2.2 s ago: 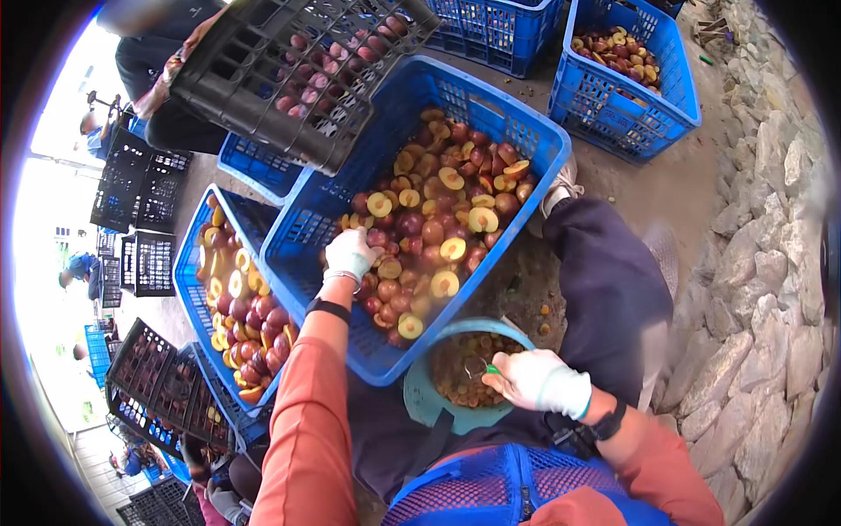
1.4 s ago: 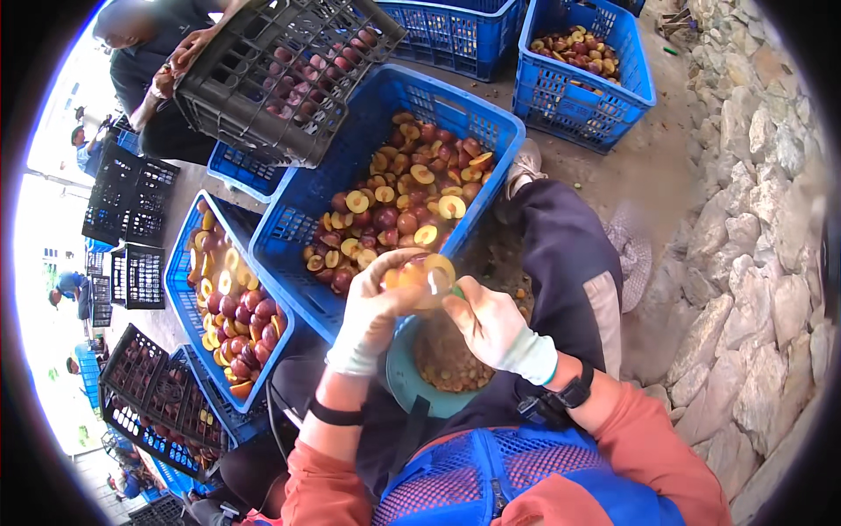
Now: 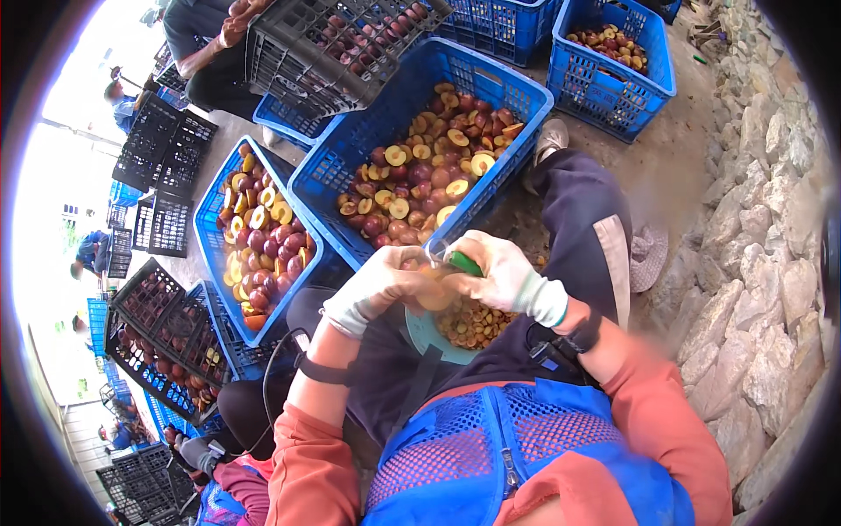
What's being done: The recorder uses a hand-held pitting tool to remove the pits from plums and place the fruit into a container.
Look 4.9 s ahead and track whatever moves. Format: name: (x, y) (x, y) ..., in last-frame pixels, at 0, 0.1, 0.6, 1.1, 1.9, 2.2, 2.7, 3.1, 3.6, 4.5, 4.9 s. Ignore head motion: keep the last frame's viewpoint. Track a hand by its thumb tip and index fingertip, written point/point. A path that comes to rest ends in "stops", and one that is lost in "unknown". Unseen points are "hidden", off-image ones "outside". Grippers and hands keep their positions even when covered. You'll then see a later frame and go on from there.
green-handled pitting tool: (456, 259) (461, 258) (459, 284) (482, 266) (489, 267) (499, 238) (490, 228) (482, 238) (509, 290) (493, 243) (496, 205)
handful of plum halves: (431, 283) (435, 283) (434, 287) (268, 273) hidden hidden hidden hidden hidden hidden hidden
handful of plum halves: hidden hidden hidden hidden hidden (403, 195) (468, 218) (468, 227) (467, 262) (406, 204) (463, 234)
left hand: (436, 286)/(436, 268) (445, 288)/(442, 271) (427, 268)/(437, 269) (285, 267)/(268, 253) (385, 237)/(382, 234) (408, 196)/(416, 196) (472, 220)/(474, 193) (474, 234)/(478, 197) (471, 276)/(483, 260) (409, 198)/(405, 189) (472, 228)/(467, 199)
right hand: (449, 276)/(450, 255) (453, 273)/(451, 260) (454, 310)/(453, 296) (470, 281)/(490, 282) (484, 280)/(487, 263) (488, 243)/(493, 238) (485, 234)/(493, 237) (479, 246)/(476, 260) (490, 279)/(513, 314) (488, 251)/(498, 246) (483, 215)/(479, 210)

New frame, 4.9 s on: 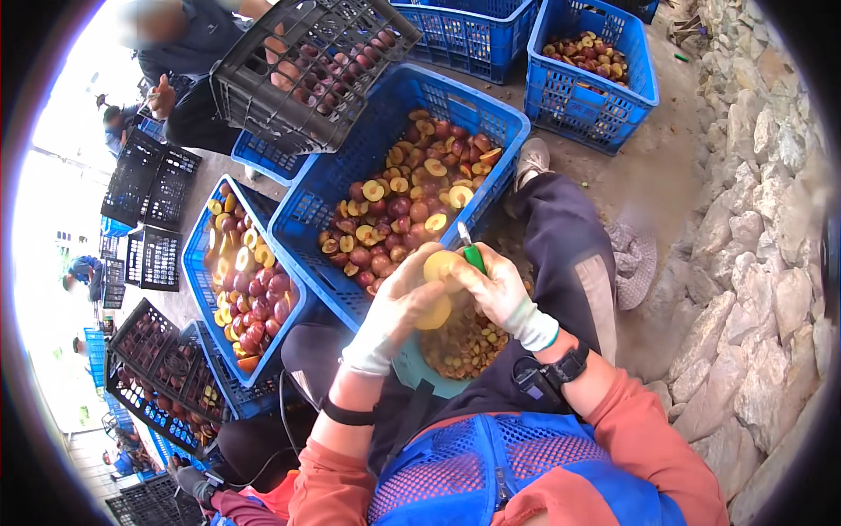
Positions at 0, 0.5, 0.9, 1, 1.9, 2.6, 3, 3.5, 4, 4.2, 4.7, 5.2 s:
green-handled pitting tool: (470, 252) (450, 292) (444, 306) (444, 308) (464, 331) (469, 324) (469, 271) (455, 277) (477, 320) (481, 341) (471, 320) (478, 276)
handful of plum halves: (438, 285) (423, 296) (422, 303) (422, 305) (358, 290) hidden hidden hidden hidden hidden hidden hidden
handful of plum halves: hidden hidden hidden hidden hidden hidden (379, 221) (436, 274) (442, 301) (448, 322) (374, 227) (388, 215)
left hand: (444, 284)/(441, 247) (433, 293)/(425, 265) (435, 305)/(420, 279) (428, 307)/(418, 278) (368, 291)/(366, 272) (368, 255)/(364, 251) (383, 226)/(389, 211) (439, 279)/(439, 244) (453, 313)/(467, 283) (455, 340)/(466, 322) (379, 231)/(380, 216) (397, 211)/(398, 204)
right hand: (457, 265)/(454, 258) (442, 303)/(462, 298) (437, 315)/(459, 312) (439, 318)/(461, 316) (464, 336)/(489, 348) (465, 336)/(483, 331) (464, 283)/(477, 282) (451, 288)/(464, 287) (467, 305)/(486, 342) (471, 332)/(493, 364) (469, 330)/(488, 325) (473, 286)/(484, 282)

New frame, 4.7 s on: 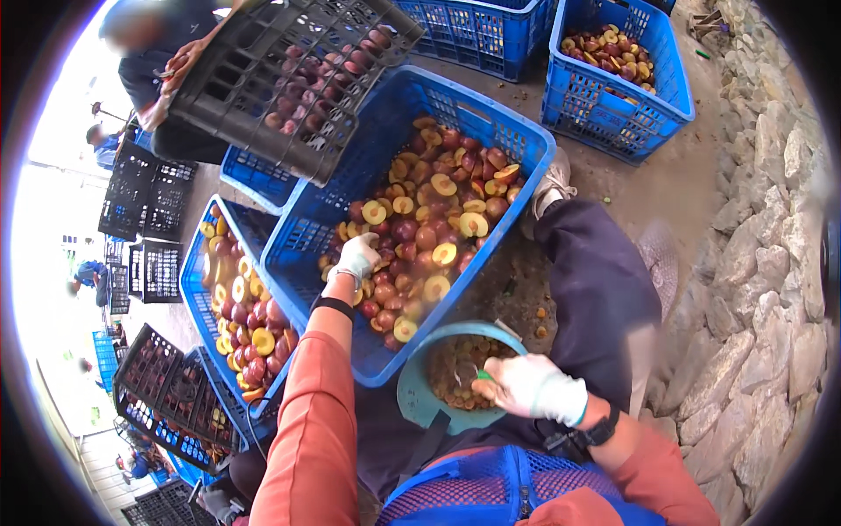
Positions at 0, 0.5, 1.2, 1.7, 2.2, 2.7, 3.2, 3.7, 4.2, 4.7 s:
green-handled pitting tool: (480, 375) (488, 336) (468, 418) (465, 396) (504, 334) (470, 370) (471, 359) (457, 378) (486, 418) (480, 451)
handful of plum halves: (372, 250) (385, 244) (435, 355) (464, 361) (453, 383) (439, 379) (445, 363) (439, 369) (445, 399) (435, 436)
left hand: (377, 255)/(378, 237) (395, 240)/(397, 230) (424, 319)/(444, 315) (442, 333)/(470, 331) (452, 389)/(453, 330) (444, 389)/(435, 332) (450, 371)/(440, 332) (441, 373)/(436, 339) (449, 412)/(457, 362) (440, 458)/(470, 408)
right hand: (477, 388)/(497, 378) (482, 348)/(495, 342) (469, 431)/(486, 415) (450, 423)/(444, 388) (478, 356)/(471, 349) (461, 385)/(487, 374) (461, 375)/(488, 365) (456, 392)/(460, 391) (466, 411)/(489, 434) (469, 446)/(496, 464)

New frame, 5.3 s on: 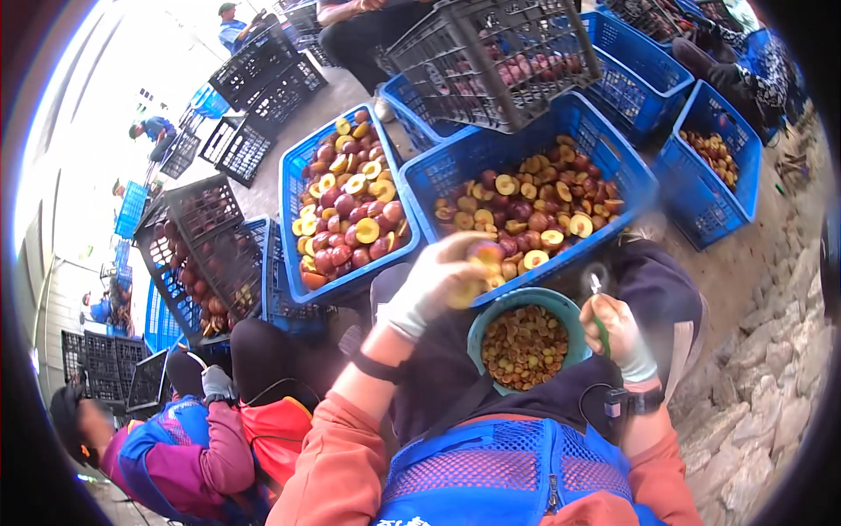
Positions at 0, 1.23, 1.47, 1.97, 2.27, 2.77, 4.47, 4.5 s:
green-handled pitting tool: (599, 316) (595, 299) (595, 288) (587, 282) (575, 290) (594, 310) (581, 300) (585, 293)
handful of plum halves: hidden hidden (501, 209) (575, 267) (567, 276) (576, 284) (490, 219) (496, 218)
left hand: (485, 268)/(490, 240) (461, 230)/(459, 221) (505, 217)/(505, 208) (586, 270)/(577, 248) (581, 278)/(573, 256) (586, 288)/(588, 272) (495, 222)/(489, 212) (503, 219)/(496, 209)
right hand: (598, 295)/(587, 321) (591, 305)/(583, 312) (590, 295)/(586, 299) (579, 287)/(583, 295) (573, 294)/(566, 304) (598, 296)/(589, 328) (573, 308)/(581, 306) (578, 297)/(585, 295)

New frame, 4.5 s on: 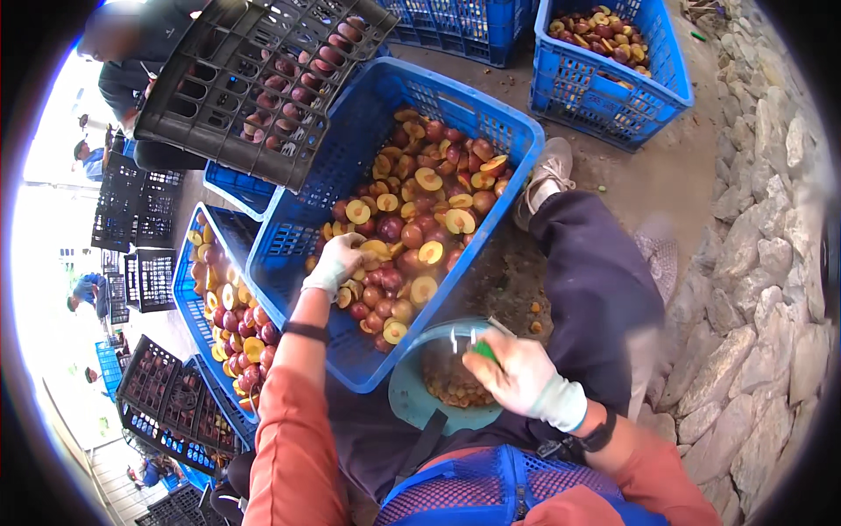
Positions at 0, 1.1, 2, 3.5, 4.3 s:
green-handled pitting tool: (478, 346) (449, 371) (463, 391) (479, 428) (454, 370)
handful of plum halves: (369, 254) (423, 372) (431, 358) (443, 416) (433, 373)
left hand: (374, 254)/(367, 240) (431, 381)/(417, 334) (434, 364)/(410, 322) (452, 432)/(474, 387) (435, 353)/(448, 347)
right hand: (468, 359)/(479, 347) (440, 387)/(455, 370) (453, 368)/(457, 402) (464, 423)/(497, 442) (448, 387)/(451, 363)

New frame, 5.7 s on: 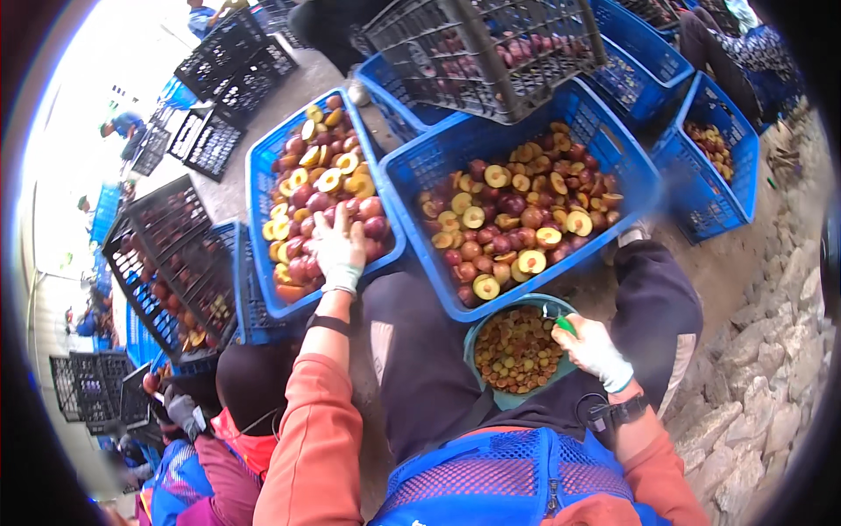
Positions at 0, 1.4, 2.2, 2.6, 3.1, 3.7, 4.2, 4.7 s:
green-handled pitting tool: (561, 322) (592, 290) (573, 320) (566, 321) (577, 333) (587, 343) (596, 355) (569, 377)
handful of plum halves: hidden (512, 204) (561, 306) (558, 309) (568, 313) (573, 310) (587, 322) (546, 368)
left hand: (359, 225)/(340, 204) (512, 209)/(511, 211) (570, 314)/(565, 280) (563, 312)/(557, 274) (573, 317)/(581, 282) (572, 317)/(584, 277) (607, 346)/(600, 296) (544, 389)/(558, 365)
right hand: (555, 333)/(561, 337) (585, 306)/(585, 288) (568, 332)/(575, 331) (560, 330)/(567, 329) (573, 341)/(560, 348) (585, 331)/(576, 359) (598, 339)/(586, 373) (571, 385)/(583, 403)

